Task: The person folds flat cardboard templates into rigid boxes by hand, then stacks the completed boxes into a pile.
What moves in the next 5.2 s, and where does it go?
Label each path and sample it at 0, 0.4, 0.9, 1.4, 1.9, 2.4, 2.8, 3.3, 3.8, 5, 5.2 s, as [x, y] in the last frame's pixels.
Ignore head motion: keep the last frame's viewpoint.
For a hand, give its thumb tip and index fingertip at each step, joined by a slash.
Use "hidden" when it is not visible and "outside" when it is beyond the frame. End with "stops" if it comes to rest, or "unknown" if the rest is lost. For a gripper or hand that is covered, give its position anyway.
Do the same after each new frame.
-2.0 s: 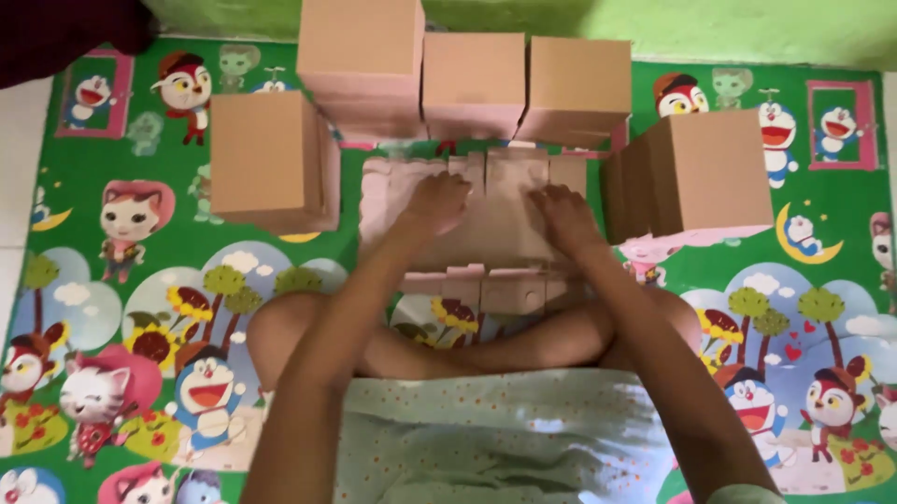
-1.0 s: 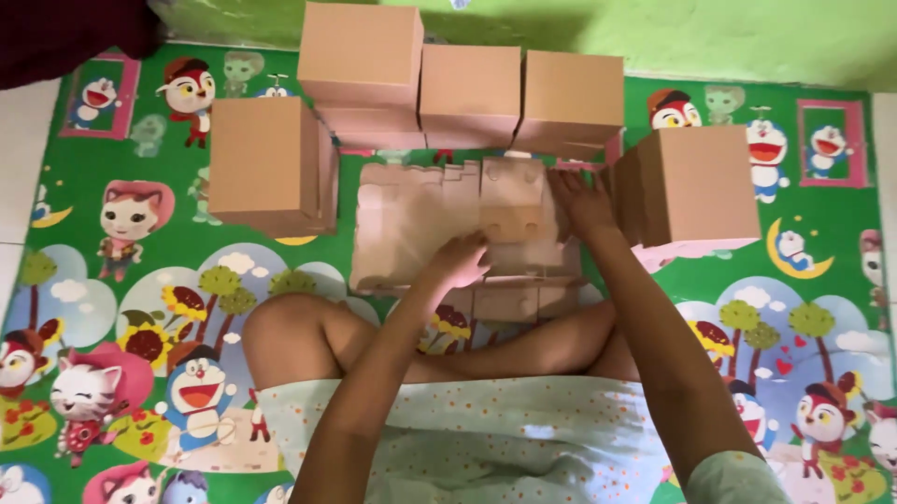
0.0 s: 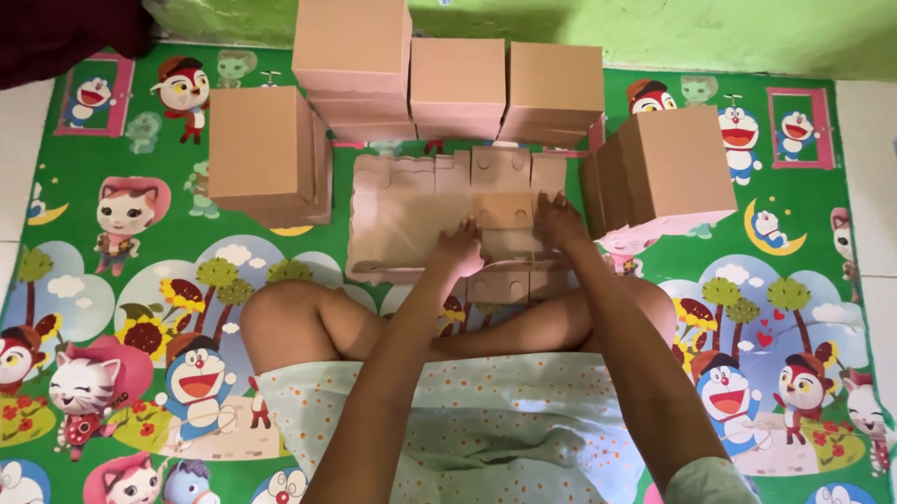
brown cardboard box template with scalloped edges: [458, 217] [458, 216] [458, 211] [460, 214] [464, 222] [464, 221] [466, 226] [465, 238] [466, 239] [456, 243] [458, 238]
left hand: [481, 258]/[477, 227] [484, 259]/[476, 224] [488, 255]/[477, 219] [474, 252]/[480, 222] [454, 213]/[453, 194] [441, 208]/[440, 176] [449, 224]/[445, 191] [461, 260]/[454, 218] [459, 262]/[455, 217] [461, 255]/[455, 217] [451, 260]/[453, 220]
right hand: [548, 229]/[544, 193] [523, 229]/[532, 193] [521, 232]/[532, 186] [504, 232]/[493, 195] [510, 242]/[496, 195] [513, 247]/[493, 200] [515, 254]/[492, 205] [499, 249]/[489, 203] [493, 249]/[479, 206] [491, 236]/[455, 209] [490, 225]/[448, 200]

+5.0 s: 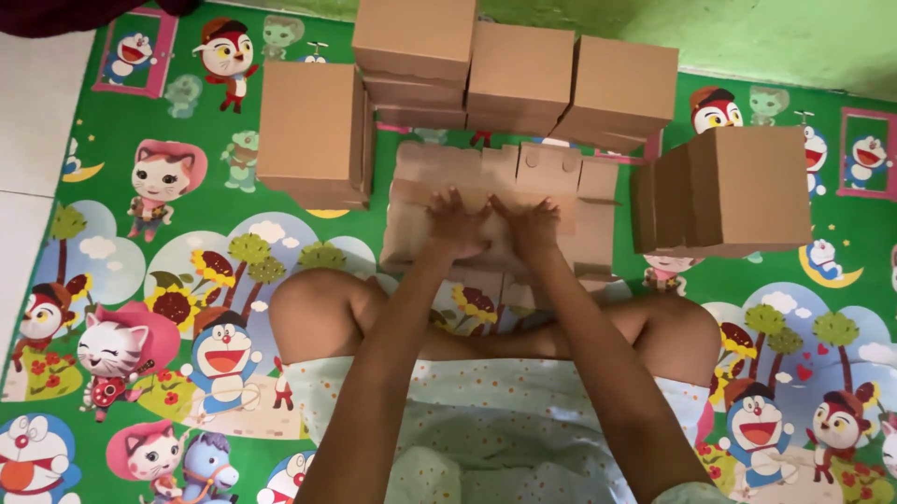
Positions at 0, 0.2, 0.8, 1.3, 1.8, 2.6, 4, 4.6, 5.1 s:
brown cardboard box template with scalloped edges: [488, 231] [492, 227] [494, 225] [488, 225] [493, 223] [504, 224] [498, 262] [518, 256] [583, 182]
left hand: [492, 245]/[489, 205] [482, 248]/[487, 208] [481, 243]/[489, 208] [450, 215]/[437, 183] [454, 221]/[416, 180] [449, 173]/[436, 153] [522, 319]/[517, 311] [534, 319]/[523, 300] [508, 311]/[507, 306]
right hand: [524, 228]/[491, 196] [526, 216]/[486, 187] [517, 219]/[486, 185] [514, 235]/[483, 185] [516, 240]/[484, 188] [566, 271]/[573, 290] [559, 322]/[565, 312] [543, 352]/[529, 330] [647, 350]/[639, 328]

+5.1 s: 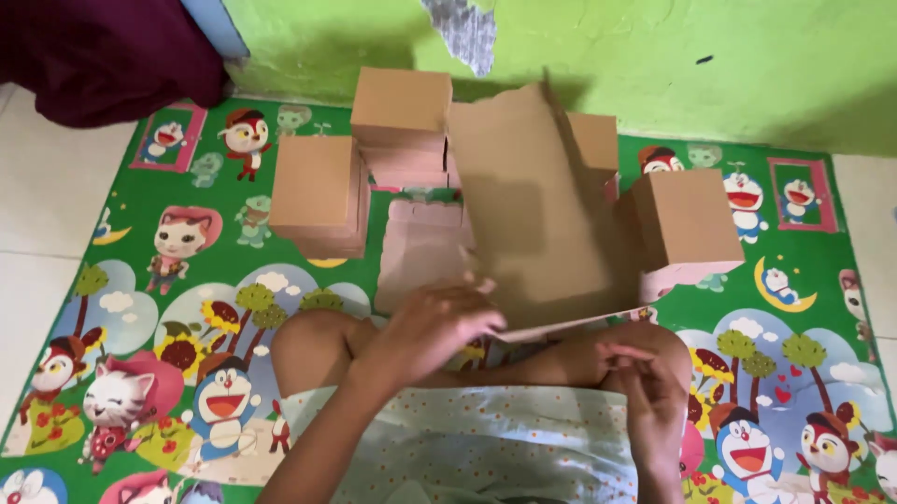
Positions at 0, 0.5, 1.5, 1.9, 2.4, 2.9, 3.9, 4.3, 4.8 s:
brown cardboard box template with scalloped edges: [540, 217] [465, 251] [452, 250] [456, 246] [462, 257] [464, 252] [458, 267] stops
left hand: [487, 332]/[485, 328] [506, 333]/[495, 317] [484, 303]/[477, 306] [507, 310]/[501, 294] [507, 312]/[513, 315] [510, 226]/[498, 222] [505, 287]/[495, 279] [498, 283]/[503, 277] [501, 327]/[494, 298]
right hand: [622, 369]/[612, 349] [513, 312]/[525, 300] [524, 302]/[525, 298] [508, 308]/[511, 305] [512, 322]/[507, 319] [514, 320]/[518, 327] [511, 295]/[513, 289] [503, 291]/[505, 287] [500, 286]/[503, 286]

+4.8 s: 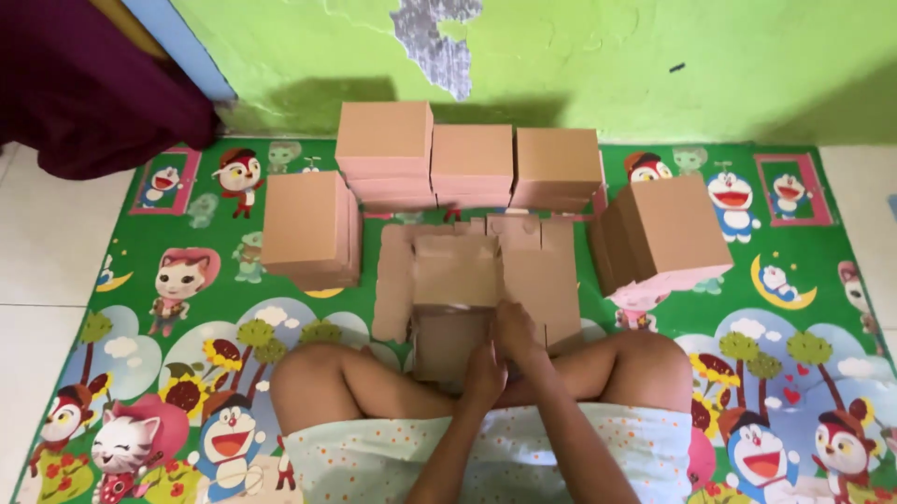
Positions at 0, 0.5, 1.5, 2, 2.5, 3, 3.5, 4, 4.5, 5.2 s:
brown cardboard box template with scalloped edges: [455, 305] [455, 307] [455, 304] [467, 278] [445, 264] [442, 271] [449, 266] [440, 281] [438, 285] [443, 289]
left hand: [503, 362]/[495, 332] [498, 370]/[497, 363] [504, 362]/[504, 360] [457, 360]/[475, 323] [458, 332]/[458, 302] [453, 314]/[463, 307] [459, 298]/[461, 298] [469, 313]/[472, 307] [470, 313]/[469, 302] [469, 331]/[475, 312]
right hand: [500, 320]/[503, 319] [506, 322]/[503, 320] [501, 324]/[496, 322] [542, 259]/[534, 270] [488, 333]/[489, 324] [479, 313]/[487, 312] [517, 300]/[513, 300] [483, 312]/[491, 307] [474, 320]/[482, 317] [472, 322]/[497, 309]

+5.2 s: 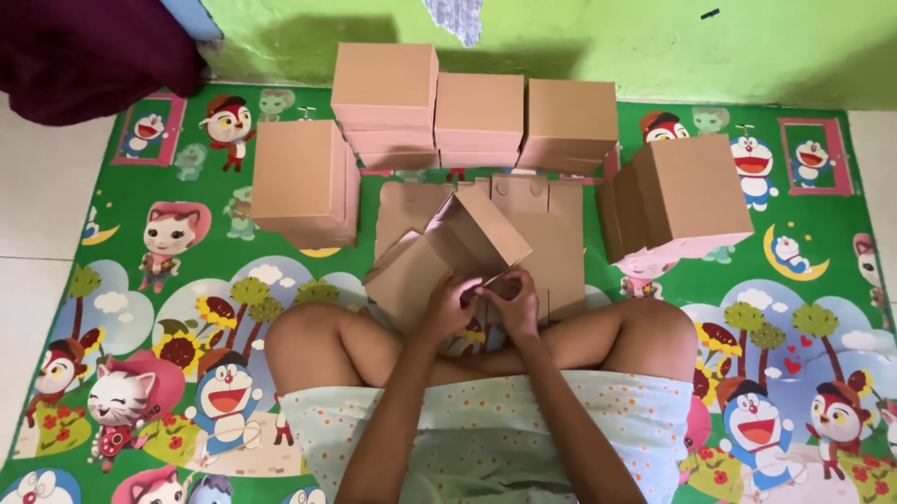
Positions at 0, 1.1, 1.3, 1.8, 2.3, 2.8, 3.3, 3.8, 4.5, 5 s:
brown cardboard box template with scalloped edges: [448, 256] [489, 236] [494, 230] [500, 220] [494, 244] [498, 242] [496, 244] [497, 247] [487, 251] [462, 262]
left hand: [475, 299]/[481, 281] [451, 301]/[448, 298] [452, 295]/[451, 288] [463, 282]/[462, 275] [494, 311]/[491, 310] [491, 318]/[483, 291] [491, 316]/[488, 310] [495, 317]/[490, 305] [492, 327]/[492, 310] [489, 335]/[489, 323]
right hand: [478, 291]/[504, 278] [510, 264]/[517, 275] [472, 291]/[495, 301] [477, 285]/[487, 286] [493, 325]/[498, 322] [504, 318]/[508, 314] [498, 318]/[504, 315] [497, 320]/[506, 317] [502, 322]/[504, 316] [491, 335]/[498, 326]

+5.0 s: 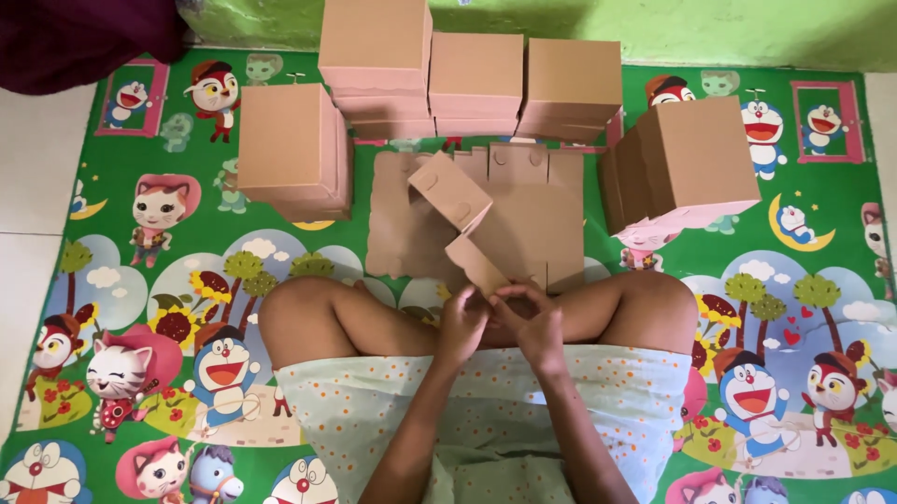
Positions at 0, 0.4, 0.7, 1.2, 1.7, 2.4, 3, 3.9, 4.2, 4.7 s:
brown cardboard box template with scalloped edges: [460, 231] [459, 230] [452, 235] [456, 243] [465, 229] [470, 258] [464, 264] [446, 271] [454, 262] [467, 274]
left hand: [488, 306]/[488, 293] [480, 278]/[481, 293] [460, 274]/[460, 283] [462, 266]/[469, 275] [516, 316]/[502, 275] [504, 302]/[501, 295] [503, 311]/[499, 303] [498, 298]/[486, 294] [481, 291]/[472, 285] [492, 298]/[479, 291]
right hand: [489, 304]/[496, 296] [500, 320]/[527, 277] [507, 329]/[532, 280] [518, 320]/[545, 297] [512, 323]/[534, 314] [516, 308]/[524, 301] [515, 304]/[520, 298] [491, 317]/[504, 293] [493, 308]/[502, 292] [496, 301]/[502, 291]

